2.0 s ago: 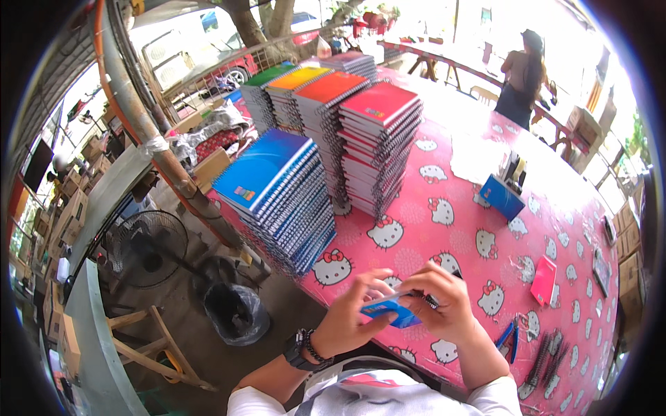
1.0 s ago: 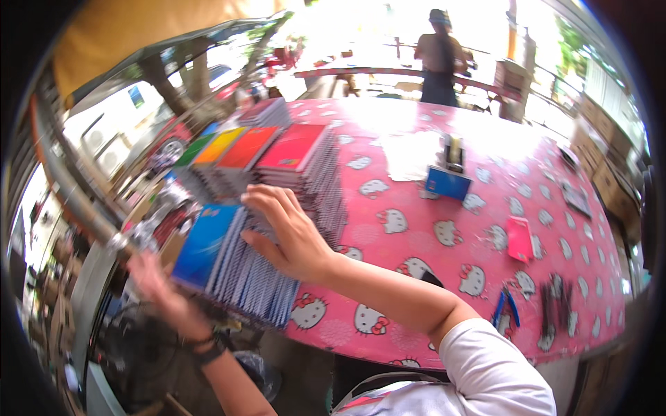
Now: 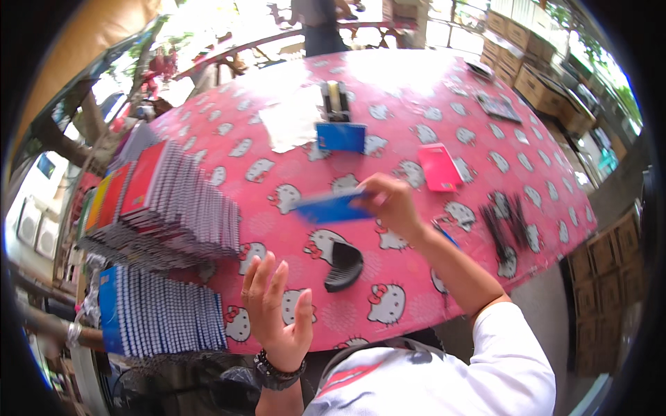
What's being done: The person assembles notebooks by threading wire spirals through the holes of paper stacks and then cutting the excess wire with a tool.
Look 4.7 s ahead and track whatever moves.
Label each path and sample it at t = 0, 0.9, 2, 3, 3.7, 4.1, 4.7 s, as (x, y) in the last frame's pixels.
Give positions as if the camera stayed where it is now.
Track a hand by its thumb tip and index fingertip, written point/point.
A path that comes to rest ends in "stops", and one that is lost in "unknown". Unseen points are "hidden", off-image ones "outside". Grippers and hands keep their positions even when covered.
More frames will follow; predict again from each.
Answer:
blue spiral notebook: (333, 207) (331, 304) (330, 314) (329, 308) (325, 310) (325, 306) (325, 303)
curved black rubber pad: (344, 266) (344, 266) (344, 266) (344, 267) (382, 310) (367, 299) (353, 294)
black wire spiral: hidden (439, 241) (384, 313) (383, 310) hidden hidden (337, 302)
left hand: (307, 289)/(285, 264) (349, 307)/(352, 295) (352, 328)/(359, 319) (370, 321)/(364, 309) (338, 322)/(335, 314) (340, 317)/(335, 293) (322, 305)/(297, 280)
right hand: (357, 200)/(362, 192) (437, 264)/(431, 248) (388, 319)/(376, 312) (352, 286)/(337, 253) (396, 319)/(366, 306) (369, 312)/(357, 297) (357, 301)/(348, 291)

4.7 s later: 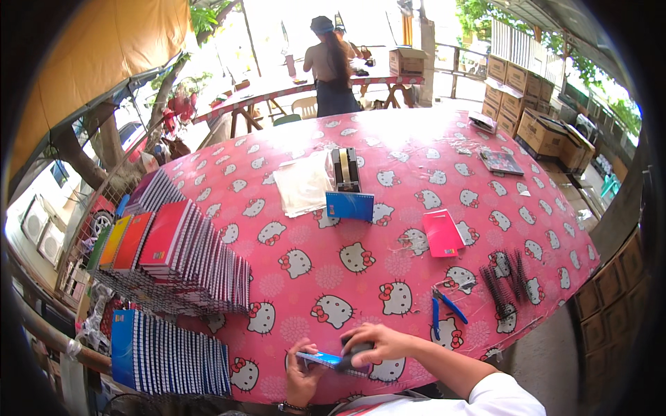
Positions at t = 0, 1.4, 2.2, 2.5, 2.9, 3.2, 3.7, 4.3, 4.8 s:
blue spiral notebook: (329, 362) (340, 361) (341, 361) (333, 369) (293, 393) outside (128, 338) (117, 346) (117, 346)
blue spiral notebook: (350, 206) (350, 206) (350, 206) (350, 206) (350, 206) (350, 206) (350, 206) (350, 206) (316, 302)
curved black rubber pad: (355, 355) (353, 325) (340, 327) stops
black wire spiral: (339, 361) (343, 351) (337, 350) (325, 357) (280, 385) (231, 376) (140, 343) (130, 356) (130, 356)
left hand: (325, 363)/(303, 340) (307, 347)/(308, 337) (327, 353)/(323, 345) (321, 359)/(313, 354) (296, 383)/(271, 366) (262, 402)/(228, 375) (110, 348)/(112, 345) unknown
right hand: (358, 361)/(350, 352) (339, 335)/(340, 307) (330, 359)/(331, 344) (323, 359)/(320, 353) (293, 379)/(283, 374) (257, 415)/(227, 401) (129, 300)/(132, 289) (306, 216)/(313, 199) (339, 291)/(338, 280)

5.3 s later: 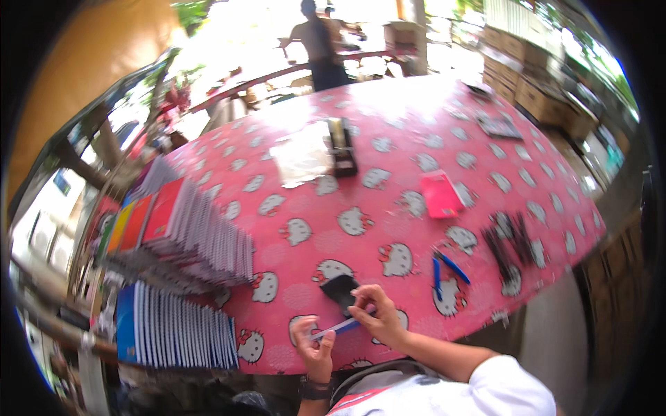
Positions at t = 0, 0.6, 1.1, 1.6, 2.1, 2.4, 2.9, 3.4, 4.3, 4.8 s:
blue spiral notebook: (339, 327) (347, 320) (347, 323) (338, 322) (340, 324) (340, 325) (338, 329) (335, 313) (352, 321) (340, 326)
curved black rubber pad: (341, 292) (341, 292) (341, 292) (341, 292) (341, 292) (341, 292) (341, 292) (347, 282) (384, 303) (376, 309)
black wire spiral: hidden (515, 232) (515, 228) (388, 292) (385, 313) (385, 314) (379, 318) (380, 319) (382, 320) (360, 327)
left hand: (331, 331)/(312, 323) (341, 323)/(348, 314) (346, 329)/(352, 318) (347, 326)/(348, 318) (351, 325)/(348, 316) (351, 325)/(349, 318) (371, 328)/(363, 319) (383, 317)/(376, 306) (363, 324)/(357, 316) (357, 327)/(349, 309)
right hand: (352, 309)/(356, 295) (505, 226)/(508, 221) (511, 217)/(509, 215) (391, 296)/(374, 285) (387, 312)/(373, 308) (384, 317)/(367, 311) (380, 309)/(356, 288) (373, 294)/(338, 283) (394, 312)/(376, 299) (380, 320)/(363, 307)

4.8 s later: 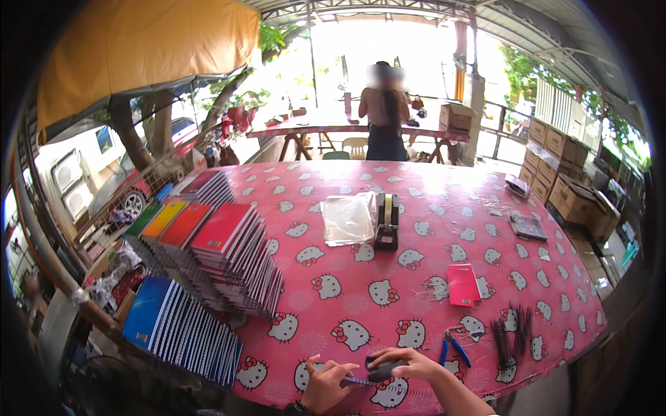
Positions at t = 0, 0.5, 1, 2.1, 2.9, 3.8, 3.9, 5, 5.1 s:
curved black rubber pad: (384, 368) (375, 368) (368, 366) (364, 362) (374, 333) stops
black wire spiral: (362, 382) (348, 375) (344, 370) (348, 369) (354, 372) (353, 360) (353, 361) (340, 371) (333, 374)
left hand: (359, 381)/(358, 363) (350, 377)/(346, 363) (340, 369)/(320, 348) (327, 366)/(327, 359) (324, 367)/(330, 357) (341, 360)/(341, 356) (341, 361)/(339, 358) (342, 371)/(331, 369) (335, 374)/(323, 371)
right hand: (385, 378)/(370, 365) (380, 375)/(361, 367) (371, 373)/(356, 365) (361, 368)/(355, 355) (367, 350)/(375, 323) (349, 364)/(350, 351) (345, 366)/(348, 353) (348, 372)/(344, 364) (342, 374)/(335, 367)

